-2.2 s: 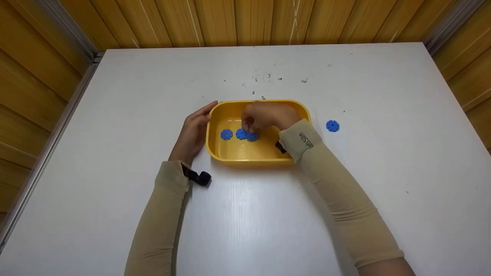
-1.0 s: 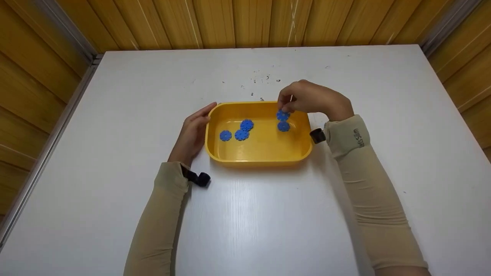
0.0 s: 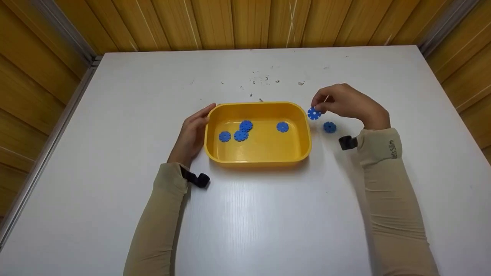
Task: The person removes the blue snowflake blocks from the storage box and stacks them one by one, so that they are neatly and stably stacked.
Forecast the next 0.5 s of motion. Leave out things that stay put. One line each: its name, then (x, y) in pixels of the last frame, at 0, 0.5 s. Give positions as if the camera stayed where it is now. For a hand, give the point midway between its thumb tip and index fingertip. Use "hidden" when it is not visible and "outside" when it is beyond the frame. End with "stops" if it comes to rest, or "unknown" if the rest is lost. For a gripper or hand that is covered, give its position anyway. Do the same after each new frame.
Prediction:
blue snowflake block: (314, 113) (325, 120)
right hand: (320, 111) (330, 119)

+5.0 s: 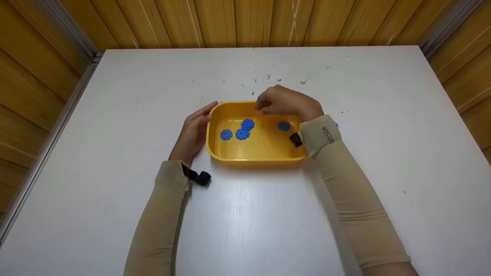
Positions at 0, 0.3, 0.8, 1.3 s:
right hand: (263, 115) (255, 121) (250, 126) (254, 133)

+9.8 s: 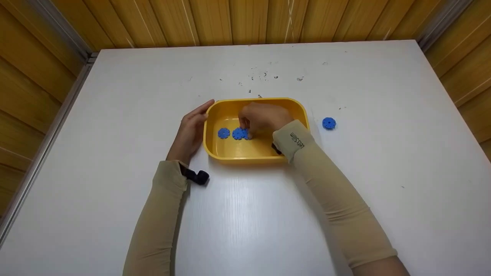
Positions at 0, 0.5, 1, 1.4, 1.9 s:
blue snowflake block: (248, 134) (249, 134) (250, 134) (253, 129) (262, 120)
right hand: (250, 136) (250, 133) (250, 131) (254, 128) (264, 120)

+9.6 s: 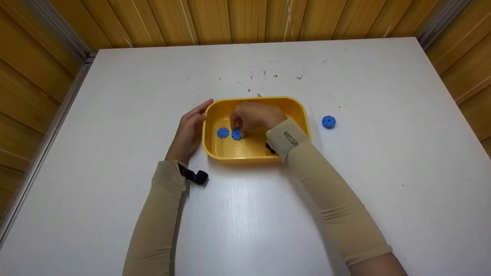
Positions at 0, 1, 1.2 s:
blue snowflake block: (238, 134) (243, 133) (249, 132)

